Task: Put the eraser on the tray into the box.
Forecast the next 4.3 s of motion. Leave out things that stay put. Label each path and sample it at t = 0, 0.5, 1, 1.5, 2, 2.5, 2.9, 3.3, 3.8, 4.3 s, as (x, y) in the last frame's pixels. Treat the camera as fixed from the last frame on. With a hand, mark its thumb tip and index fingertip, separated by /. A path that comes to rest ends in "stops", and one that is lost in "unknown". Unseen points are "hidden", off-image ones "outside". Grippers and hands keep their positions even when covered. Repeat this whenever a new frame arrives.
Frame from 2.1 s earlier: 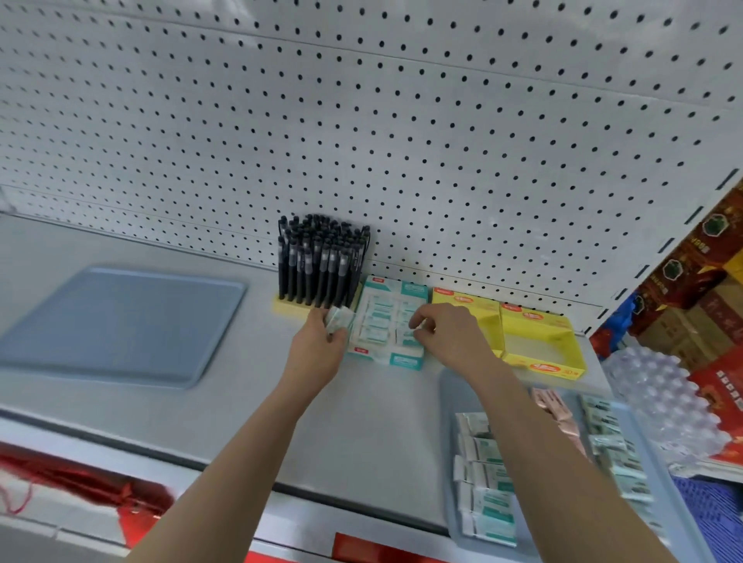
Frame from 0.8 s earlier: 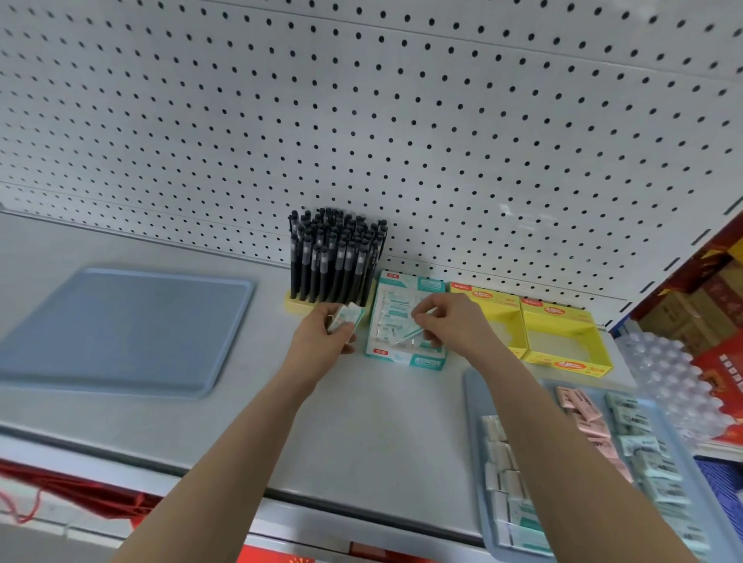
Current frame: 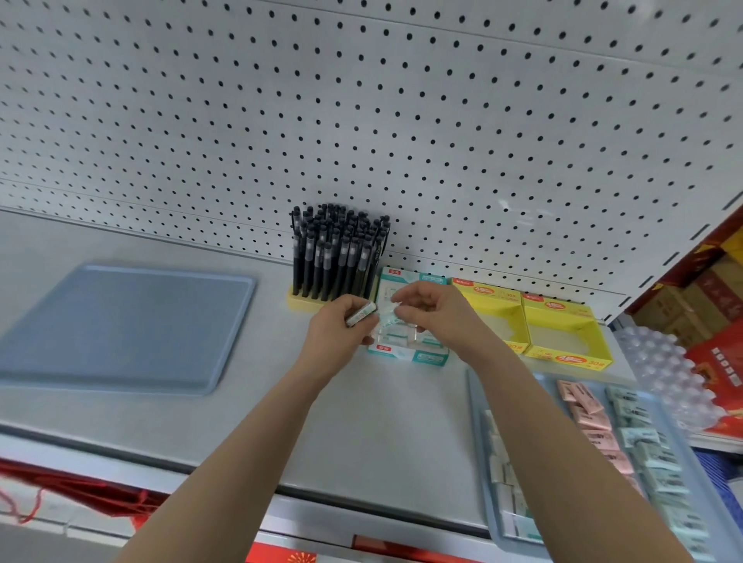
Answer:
white and teal eraser: hidden hidden hidden (425, 305) (399, 295) (391, 287) (398, 294) hidden hidden hidden
left hand: (374, 316)/(371, 311) (373, 328)/(370, 317) (371, 329)/(369, 314) (385, 335)/(382, 311) (385, 348)/(381, 338) (384, 347)/(381, 343) (378, 347)/(381, 337) (532, 510)/(528, 434) (537, 511)/(542, 429) (520, 449)/(505, 404)
right hand: (398, 312)/(393, 303) (439, 339)/(436, 336) (430, 341)/(426, 340) (437, 305)/(433, 296) (407, 295)/(405, 290) (390, 296)/(390, 282) (446, 316)/(439, 307) (548, 450)/(538, 418) (572, 414)/(545, 386) (555, 391)/(529, 383)

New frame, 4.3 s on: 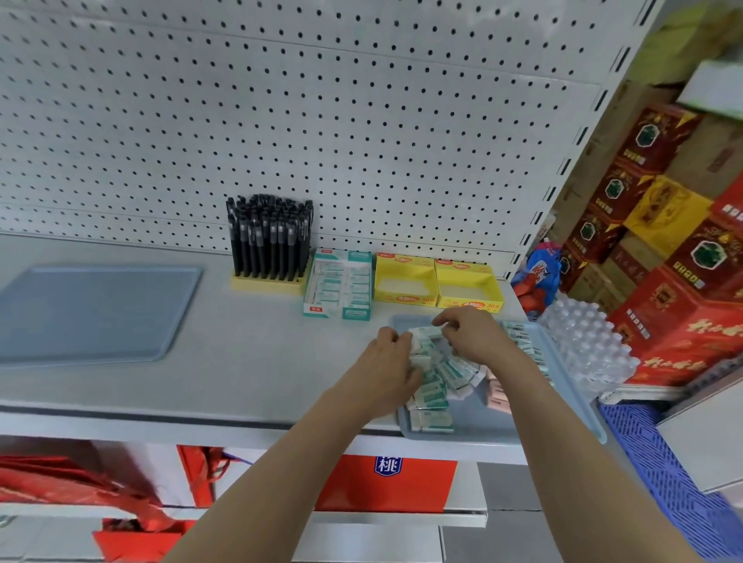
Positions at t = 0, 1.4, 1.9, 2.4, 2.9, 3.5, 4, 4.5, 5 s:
bunch of white and teal erasers: (418, 362) (313, 293) (302, 288) (299, 282) (294, 285) (301, 279) (303, 282) (307, 285) (292, 276)
white and teal eraser: (432, 333) (370, 270) (355, 269) hidden hidden hidden hidden hidden hidden
white and teal eraser: hidden hidden hidden hidden hidden (316, 283) (352, 277) (353, 276) hidden
left hand: (422, 366)/(412, 336) (322, 294)/(320, 282) (308, 289)/(310, 278) (308, 284)/(308, 274) (304, 280)/(307, 274) (308, 283)/(310, 264) (315, 281)/(315, 269) (302, 288)/(311, 263) (292, 284)/(296, 261)
right hand: (452, 324)/(435, 322) (373, 271)/(371, 262) (356, 267)/(356, 263) (320, 251)/(320, 261) (337, 272)/(337, 266) (315, 280)/(316, 275) (356, 274)/(359, 269) (352, 276)/(350, 271) (356, 272)/(352, 265)

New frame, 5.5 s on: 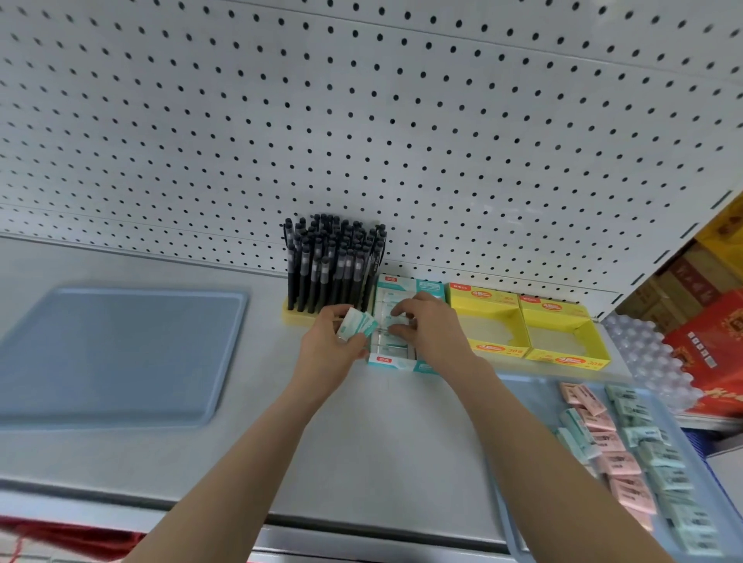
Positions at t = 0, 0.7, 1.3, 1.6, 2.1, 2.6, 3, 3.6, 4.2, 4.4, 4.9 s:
bunch of white and teal erasers: (356, 325) (369, 325) (370, 333) (381, 333) hidden hidden hidden hidden hidden hidden hidden
white and teal eraser: hidden (441, 322) (424, 329) hidden hidden hidden hidden hidden hidden hidden hidden
left hand: (361, 335)/(352, 309) (371, 326)/(377, 314) (371, 331)/(375, 320) (387, 334)/(383, 318) (376, 359)/(374, 345) (368, 360)/(373, 346) (422, 398)/(427, 378) (548, 500)/(540, 458) stops
right hand: (390, 323)/(392, 311) (457, 313)/(450, 311) (421, 325)/(422, 317) (399, 330)/(395, 323) (399, 347)/(394, 333) (427, 341)/(416, 328) (567, 407)/(561, 384) (578, 422)/(557, 402) (564, 500)/(547, 424) (558, 501)/(552, 447) (562, 506)/(547, 451)

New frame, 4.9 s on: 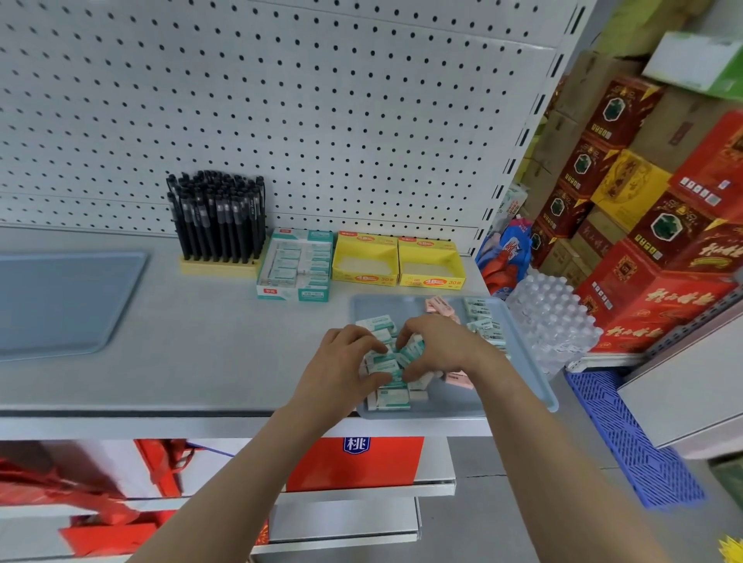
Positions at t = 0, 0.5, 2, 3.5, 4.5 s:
bunch of white and teal erasers: (383, 363) (391, 307) (309, 338) (289, 310) (238, 276)
white and teal eraser: hidden hidden (373, 325) (363, 296) (310, 274)
left hand: (389, 371)/(386, 344) (406, 325)/(398, 304) (330, 327)/(326, 321) (299, 300)/(289, 288) (249, 271)/(239, 261)
right hand: (404, 377)/(399, 343) (400, 290)/(384, 295) (363, 346)/(372, 312) (367, 290)/(357, 282) (310, 273)/(305, 268)

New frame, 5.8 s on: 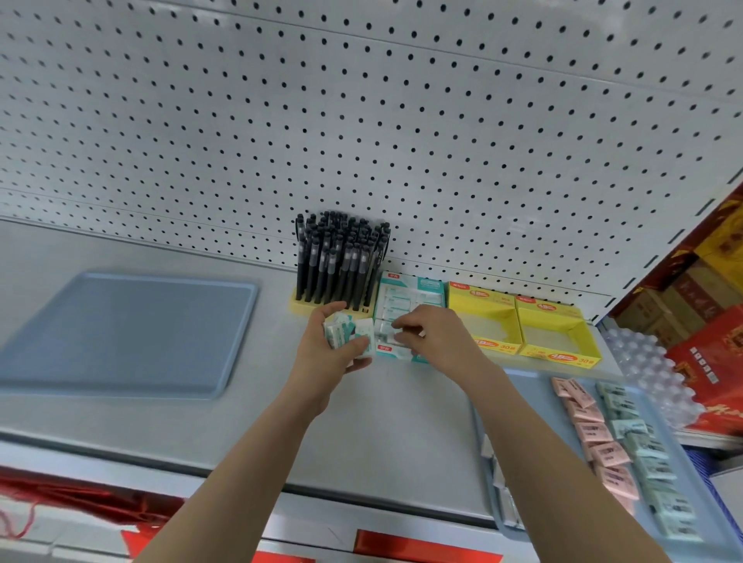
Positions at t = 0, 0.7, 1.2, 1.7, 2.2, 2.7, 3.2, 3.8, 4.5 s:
bunch of white and teal erasers: (348, 333) (348, 332) (349, 329) (359, 328) (360, 328) (362, 331) (359, 320) (358, 327) (370, 321)
white and teal eraser: hidden hidden hidden hidden hidden hidden (400, 316) (399, 292) (402, 289)
left hand: (366, 340)/(349, 308) (366, 341)/(349, 309) (366, 338)/(350, 306) (371, 345)/(363, 304) (379, 343)/(365, 305) (378, 345)/(362, 312) (370, 330)/(369, 317) (367, 327)/(367, 315) (386, 326)/(381, 299)
right hand: (398, 333)/(393, 326) (411, 326)/(407, 320) (401, 341)/(399, 337) (392, 319)/(390, 323) (436, 337)/(426, 327) (429, 343)/(422, 339) (414, 310)/(412, 303) (402, 294)/(404, 284) (445, 299)/(440, 293)

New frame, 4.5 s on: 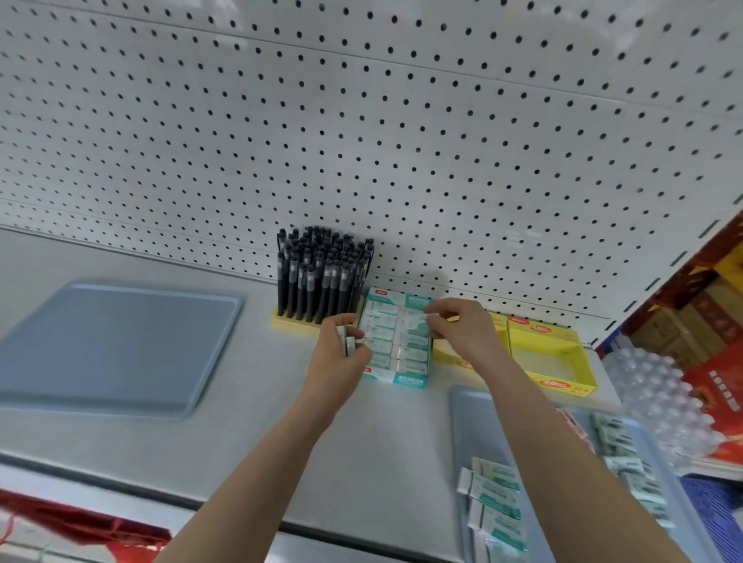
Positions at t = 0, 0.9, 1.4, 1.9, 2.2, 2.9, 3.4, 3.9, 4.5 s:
bunch of white and teal erasers: (347, 341) (364, 335) (347, 349) (343, 351) (380, 342) hidden hidden hidden hidden
left hand: (364, 347)/(359, 318) (389, 351)/(371, 312) (356, 359)/(353, 327) (350, 358)/(347, 332) (389, 348)/(386, 318) (389, 343)/(385, 319) (398, 374)/(392, 348) outside/(495, 463) (531, 529)/(502, 436)
right hand: (430, 319)/(426, 312) (370, 337)/(375, 339) (400, 329)/(401, 312) (382, 319)/(383, 316) (408, 328)/(410, 322) (419, 329)/(417, 317) (434, 348)/(426, 326) (501, 478)/(493, 443) (532, 437)/(534, 438)

